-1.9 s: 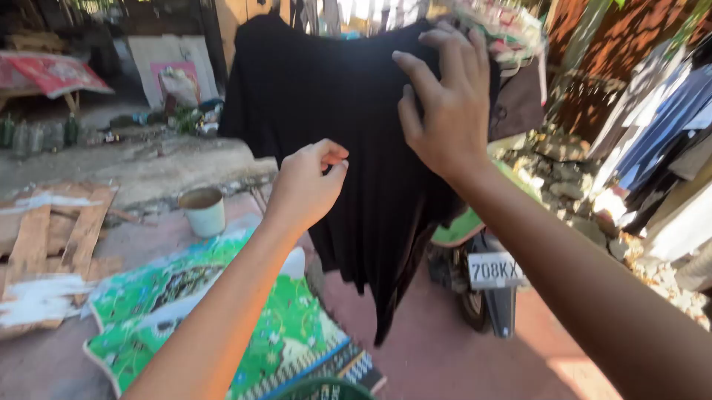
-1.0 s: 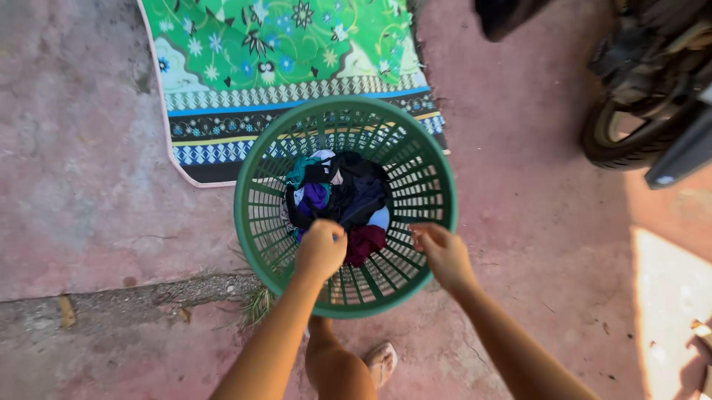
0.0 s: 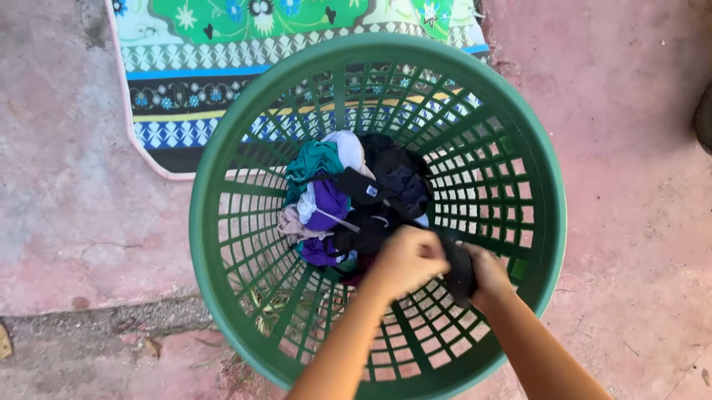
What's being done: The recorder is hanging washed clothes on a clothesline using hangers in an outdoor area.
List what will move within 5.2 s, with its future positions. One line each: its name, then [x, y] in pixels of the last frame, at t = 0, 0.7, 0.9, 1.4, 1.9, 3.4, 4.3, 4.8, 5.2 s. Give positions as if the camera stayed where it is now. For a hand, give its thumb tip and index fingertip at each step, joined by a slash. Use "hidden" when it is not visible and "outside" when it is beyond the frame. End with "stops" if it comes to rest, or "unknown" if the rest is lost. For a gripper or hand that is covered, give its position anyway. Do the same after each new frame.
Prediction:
pink camisole with lavender pads: [348, 153] [348, 153] [384, 121] [464, 85] hidden hidden hidden hidden hidden
small black garment: [412, 242] [385, 252] stops
left hand: [444, 267]/[435, 262] [368, 178]/[354, 144] [382, 171]/[332, 144] [395, 217]/[397, 201] [522, 299]/[523, 266] unknown
right hand: [461, 240]/[444, 249] [423, 234]/[417, 239] [429, 221]/[418, 226] [443, 181]/[427, 188] [500, 227]/[467, 203] unknown

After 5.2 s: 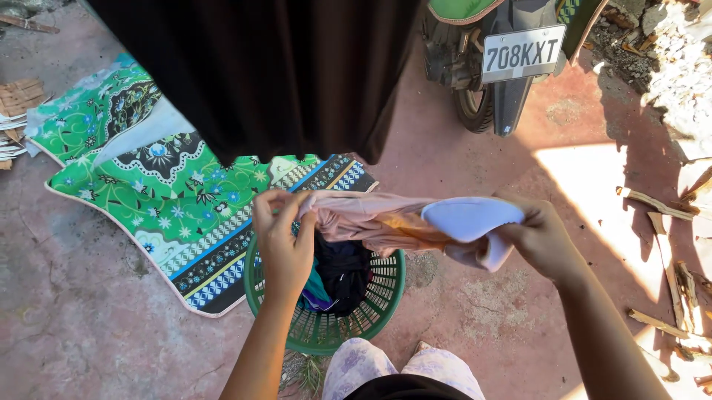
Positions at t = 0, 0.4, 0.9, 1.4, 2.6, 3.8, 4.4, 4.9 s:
pink camisole with lavender pads: [406, 224] [429, 227] [460, 254] [456, 243] [485, 221] [514, 223] [465, 228] [461, 243]
left hand: [311, 211]/[306, 193] [347, 199]/[348, 187] [404, 212]/[423, 214] [447, 216]/[455, 198] [392, 128]/[397, 149] [498, 277]/[475, 205] [498, 183]/[501, 191] [393, 161]/[396, 174]
right hand: [493, 235]/[478, 228] [530, 194]/[514, 194] [525, 201]/[493, 198] [507, 240]/[473, 232] [597, 228]/[558, 213] [593, 173]/[528, 181] [488, 242]/[470, 229] [537, 236]/[507, 242]

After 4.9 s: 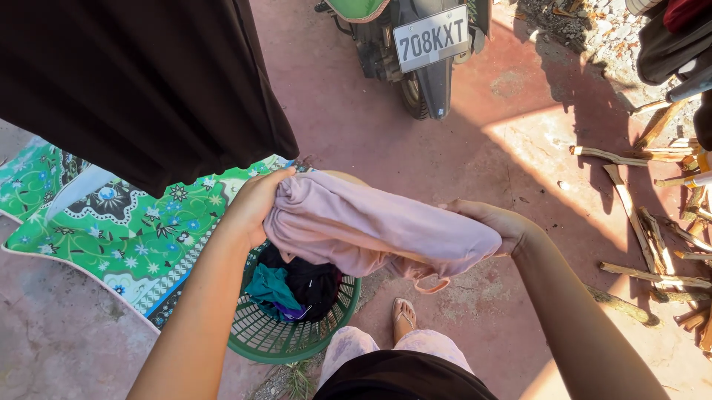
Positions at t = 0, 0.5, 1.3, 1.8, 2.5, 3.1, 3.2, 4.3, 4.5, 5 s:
pink camisole with lavender pads: [378, 228] [367, 225] [355, 206] [409, 187] [453, 172] [449, 89] [398, 53] outside outside outside
left hand: [290, 163]/[301, 174] [355, 200]/[352, 197] [281, 203]/[270, 177] [285, 186]/[298, 193] [476, 103]/[463, 74] outside outside outside outside outside
right hand: [449, 206]/[429, 217] [405, 266]/[445, 187] [530, 146]/[529, 153] [562, 99]/[537, 100] [482, 62]/[467, 65] outside outside outside outside outside

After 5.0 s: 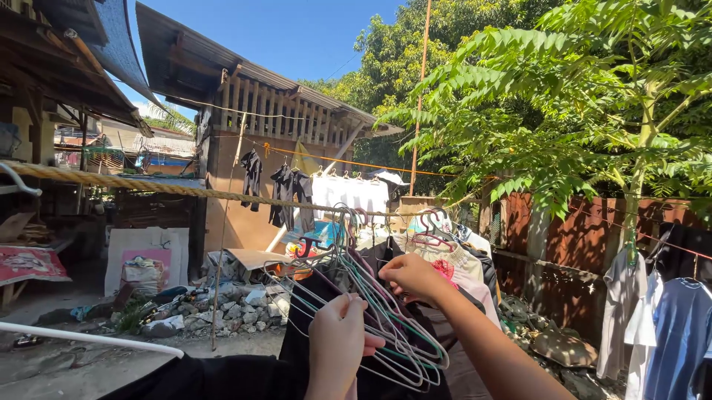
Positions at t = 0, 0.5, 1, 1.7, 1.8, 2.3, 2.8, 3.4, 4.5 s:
pink camisole with lavender pads: [353, 390] outside outside outside outside outside outside outside outside
purple plastic hanger: [376, 283] [379, 279] [379, 261] outside outside outside outside outside outside
left hand: [361, 297]/[361, 295] [383, 311]/[388, 308] [378, 321]/[381, 314] outside outside outside outside outside outside
right hand: [383, 274]/[378, 279] [359, 256]/[359, 261] [361, 233]/[358, 237] outside outside outside outside outside outside

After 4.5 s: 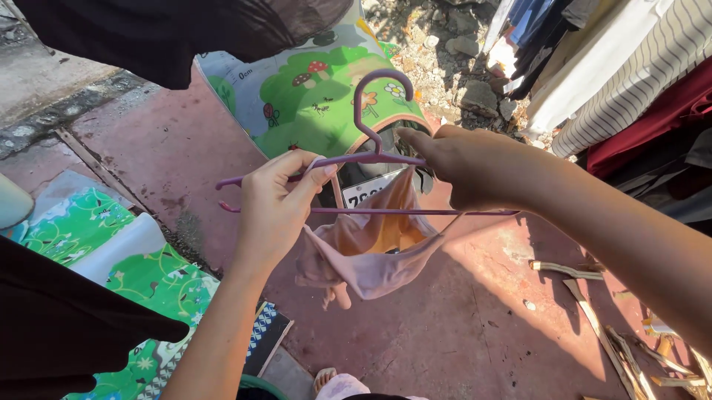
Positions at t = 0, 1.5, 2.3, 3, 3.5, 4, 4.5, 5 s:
pink camisole with lavender pads: [367, 250] outside hidden outside outside stops
left hand: [330, 168]/[329, 173] outside outside outside [147, 399]/[143, 392] outside outside outside
right hand: [467, 192]/[403, 127] outside outside [122, 53]/[129, 18] [256, 325]/[254, 334] [278, 391]/outside [288, 387]/[291, 379] [275, 395]/[278, 382]

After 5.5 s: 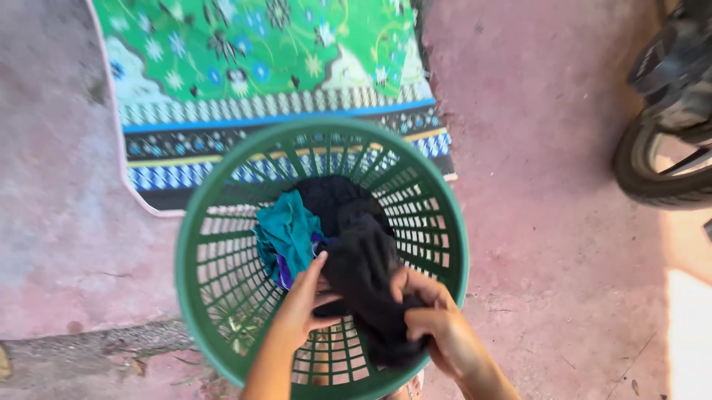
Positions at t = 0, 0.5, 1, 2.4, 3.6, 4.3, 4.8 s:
small black garment: [373, 289] outside hidden hidden hidden hidden hidden
left hand: [324, 258]/[341, 279] [303, 315]/[315, 266] outside/[322, 298] outside unknown
right hand: [410, 326]/[404, 302] [481, 340]/[489, 357] [540, 349]/[529, 306] unknown

